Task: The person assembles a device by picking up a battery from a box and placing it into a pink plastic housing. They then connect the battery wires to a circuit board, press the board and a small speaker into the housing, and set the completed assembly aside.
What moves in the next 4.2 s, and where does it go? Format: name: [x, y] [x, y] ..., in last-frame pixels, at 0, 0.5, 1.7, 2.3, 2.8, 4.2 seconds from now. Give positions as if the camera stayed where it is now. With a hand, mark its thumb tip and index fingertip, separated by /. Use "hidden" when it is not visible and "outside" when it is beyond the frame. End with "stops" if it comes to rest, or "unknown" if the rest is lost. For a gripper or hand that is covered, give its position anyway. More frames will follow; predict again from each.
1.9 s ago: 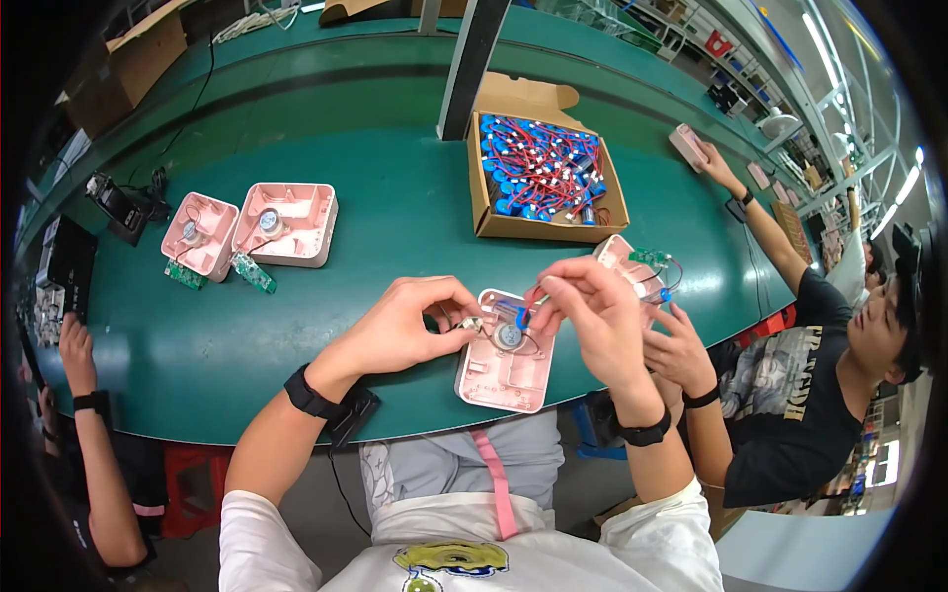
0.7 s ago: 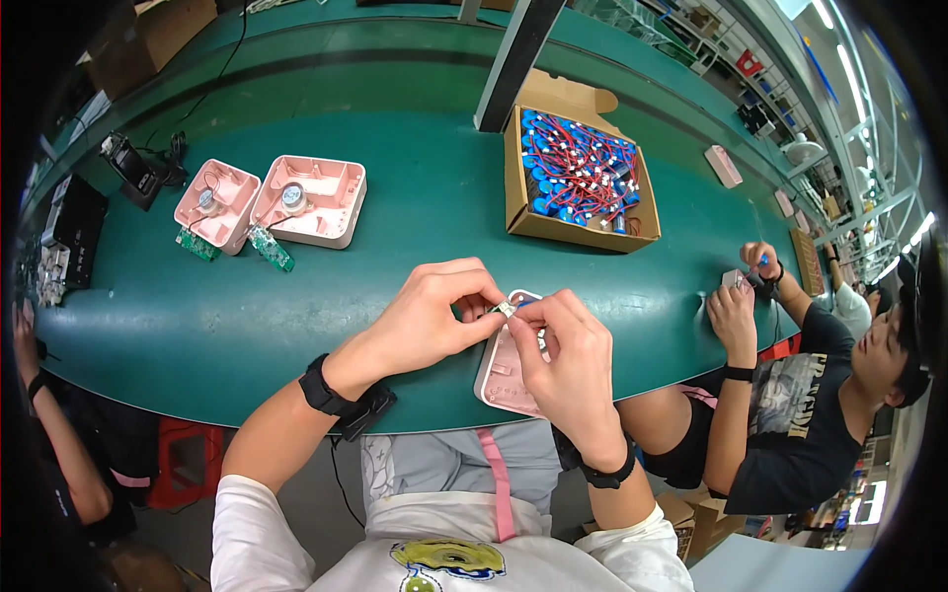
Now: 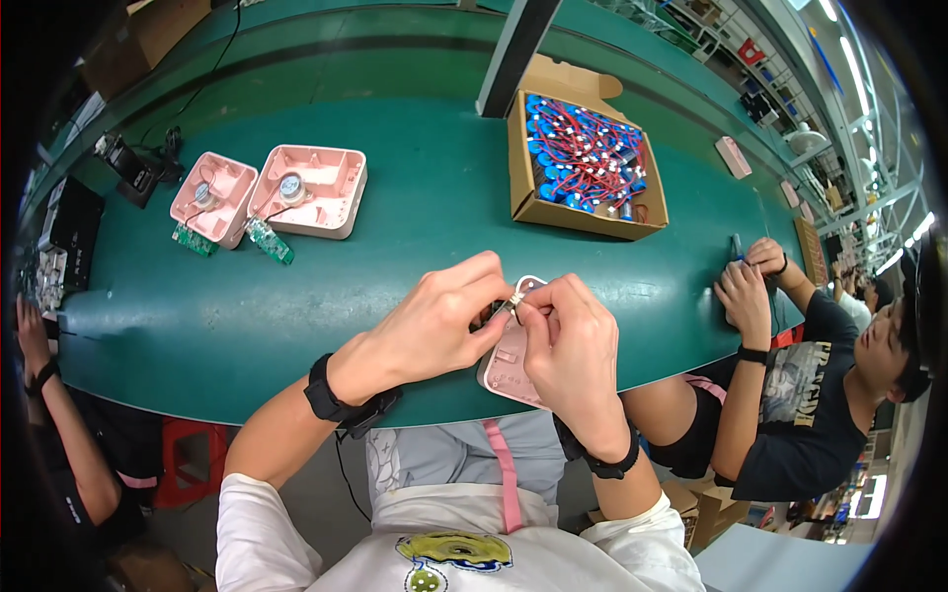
pink plastic housing with speaker: [517, 348] [539, 333] [669, 284] stops
pink plastic housing with speaker: [308, 191] [308, 191] [484, 342] [557, 394] [537, 346] [537, 346]
green circuit board: [498, 308] [509, 368] [688, 350] stops
green circuit board: [270, 241] [270, 241] [393, 410] [478, 443] [350, 397] [507, 302]
blue battery with red wires: [531, 292] [533, 288] [655, 259] stops
left hand: [501, 314]/[508, 299] [492, 324]/[510, 320] [480, 431]/[484, 410] [527, 371]/[509, 349] [393, 380]/[381, 357] [505, 321]/[502, 306]
right hand: [530, 308]/[535, 306] [493, 384]/[530, 317] [526, 370]/[514, 339] [604, 381]/[598, 356] [483, 334]/[473, 322] [530, 308]/[534, 310]

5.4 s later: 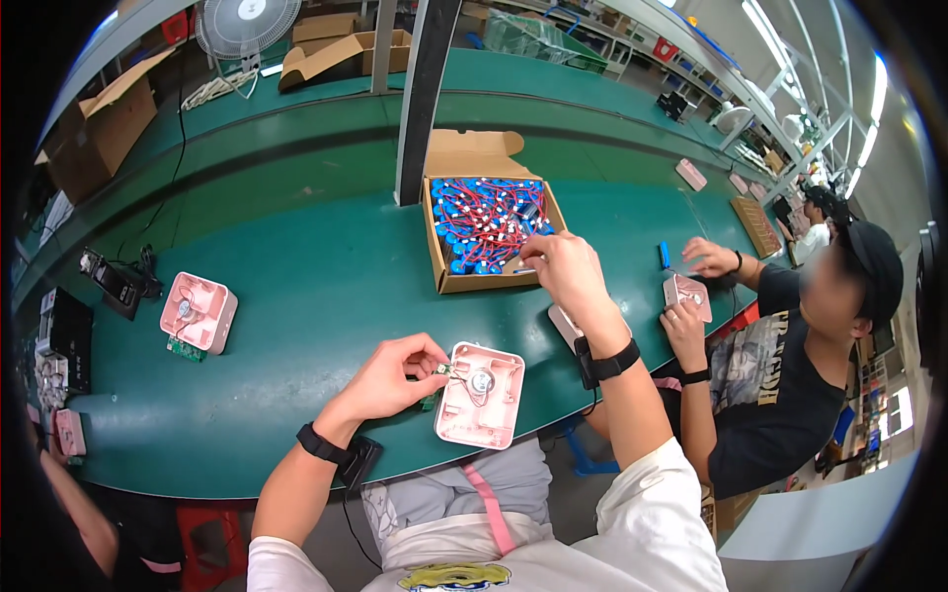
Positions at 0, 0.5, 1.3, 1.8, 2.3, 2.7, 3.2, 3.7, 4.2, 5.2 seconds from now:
green circuit board: [436, 379] [439, 377] [440, 378] [442, 377] [445, 373] [445, 373] [445, 373] [445, 373] [443, 371] [455, 368]
blue battery with red wires: hidden [550, 250] [552, 236] [549, 280] [544, 274] [560, 268] [553, 287] [544, 313] [503, 352] hidden
left hand: [446, 382]/[444, 367] [449, 381]/[447, 366] [449, 383]/[447, 367] [450, 383]/[449, 367] [458, 332]/[455, 309] [582, 255]/[580, 248] [583, 251]/[582, 262] [458, 349]/[456, 323] [452, 376]/[445, 358] [455, 372]/[460, 357]
right hand: [538, 257]/[530, 250] [593, 201]/[588, 193] [604, 192]/[600, 186] [568, 218]/[563, 215] [568, 213]/[563, 213] [586, 224]/[580, 221] [595, 230]/[590, 228] [590, 263]/[582, 253] [527, 315]/[518, 307] [474, 373]/[476, 374]

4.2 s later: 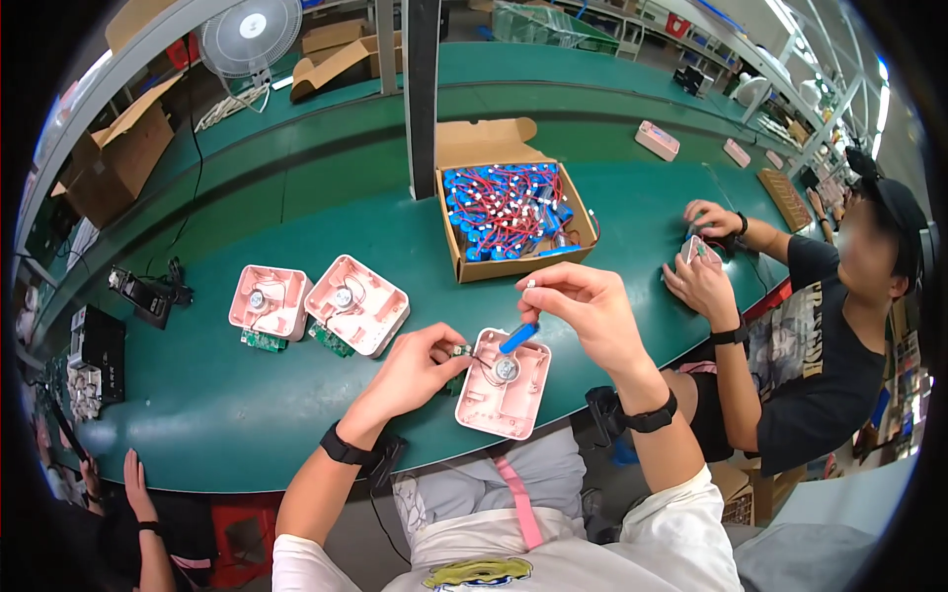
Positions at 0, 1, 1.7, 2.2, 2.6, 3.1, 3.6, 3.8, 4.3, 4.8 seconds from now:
pink plastic housing with speaker: [504, 383] [504, 383] [502, 383] [536, 369] [614, 303] [621, 292] stops
pink plastic housing with speaker: [357, 305] [357, 305] [357, 305] [357, 305] [387, 321] [476, 362] [492, 369] stops
green circuit board: [458, 360] [468, 355] [462, 383] [533, 400] [578, 363] [626, 318] stops
green circuit board: [330, 340] [330, 340] [330, 340] [330, 340] [344, 346] [427, 362] [444, 356] [443, 357] [446, 353] [453, 354]
blue battery with red wires: [518, 337] hidden [496, 356] [527, 344] [611, 278] [617, 271] stops
left hand: [466, 364]/[460, 347] [467, 360]/[471, 344] [465, 377]/[466, 362] [420, 378]/[413, 366] [402, 376]/[399, 370] [424, 379]/[418, 358] [454, 354]/[448, 345] [451, 356]/[446, 345] [454, 359]/[447, 347] [457, 361]/[454, 348]
right hand: [530, 297]/[521, 289] [486, 360]/[488, 361] [494, 419]/[512, 362] [523, 409]/[547, 357] [585, 347]/[602, 305] [487, 362]/[479, 348] [520, 318]/[514, 312] [508, 325]/[501, 323] [472, 357]/[476, 355] [473, 354]/[478, 351]

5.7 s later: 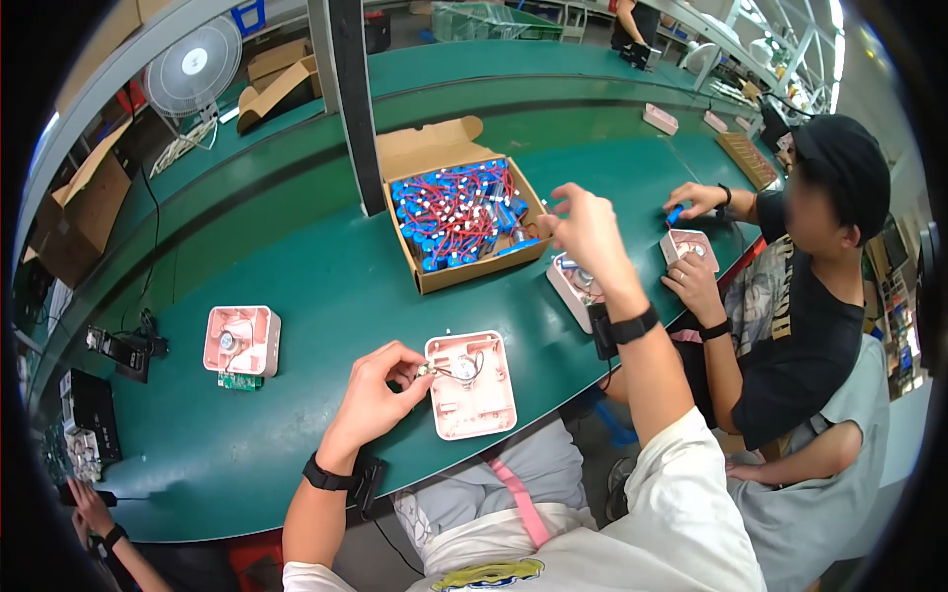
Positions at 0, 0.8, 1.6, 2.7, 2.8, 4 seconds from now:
pink plastic housing with speaker: [470, 385] [470, 385] [470, 385] [470, 385] [470, 385] [495, 356]
green circuit board: [419, 371] [414, 392] [428, 372] [422, 385] [422, 386] hidden
blue battery with red wires: [517, 247] [445, 370] [457, 340] [435, 355] [434, 354] [464, 350]
left hand: [430, 381]/[420, 368] [422, 396]/[417, 381] [432, 383]/[427, 369] [413, 390]/[407, 384] [412, 391]/[407, 385] [435, 398]/[441, 386]
right hand: [557, 207]/[563, 198] [476, 290]/[470, 285] [470, 326]/[466, 323] [428, 388]/[435, 386] [428, 388]/[435, 386] [484, 402]/[484, 350]

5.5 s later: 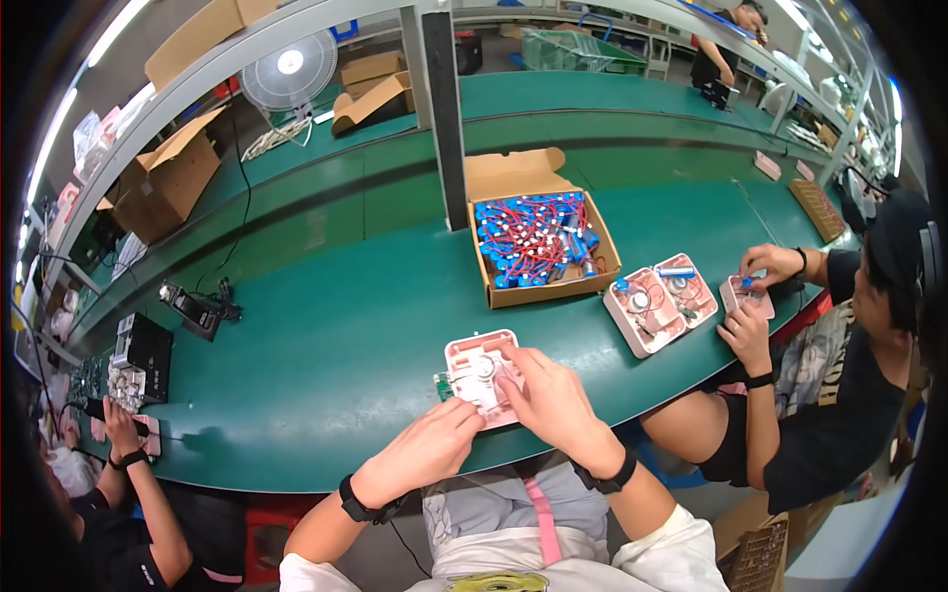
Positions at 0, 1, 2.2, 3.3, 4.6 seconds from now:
pink plastic housing with speaker: [486, 377] [508, 378] stops
green circuit board: [443, 388] [464, 371] [467, 362] [456, 358] [469, 363]
left hand: [466, 436]/[474, 424] [472, 371]/[468, 362] [471, 370]/[465, 360] [466, 363]/[464, 351] [474, 371]/[469, 356]
right hand: [508, 383]/[503, 351] [518, 354]/[512, 347] [478, 361]/[484, 357] [478, 360]/[479, 351] [534, 212]/[539, 220]

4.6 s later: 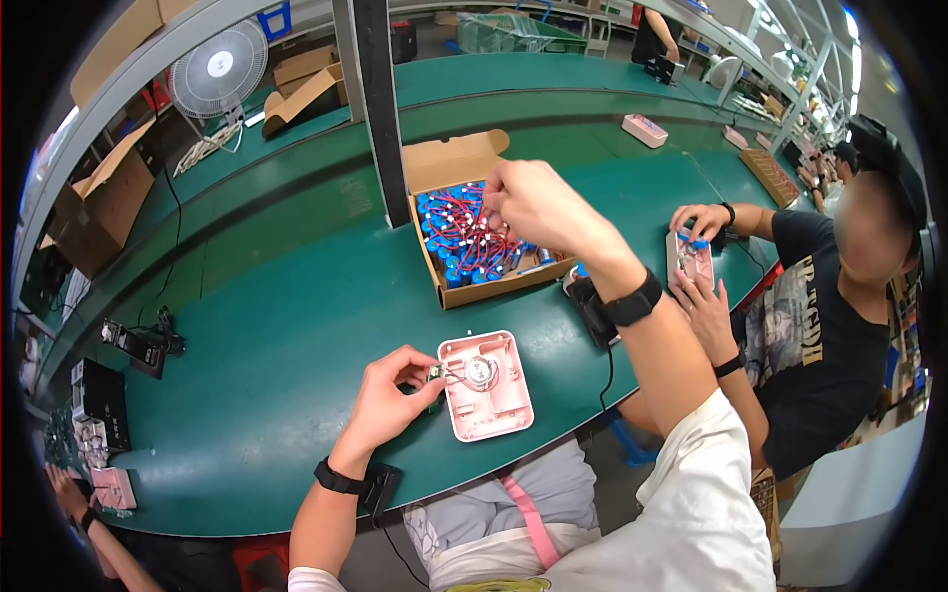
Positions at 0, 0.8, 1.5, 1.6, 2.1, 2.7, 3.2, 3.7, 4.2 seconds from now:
blue battery with red wires: hidden hidden [528, 262] [527, 271] [477, 342] [458, 360] [461, 362] hidden hidden
right hand: [491, 203]/[497, 210] [512, 251]/[516, 246] [541, 210]/[534, 207] [539, 219]/[531, 215] [496, 302]/[492, 298] [472, 330]/[469, 319] [451, 384]/[451, 377] [447, 385]/[451, 379] [459, 386]/[455, 380]

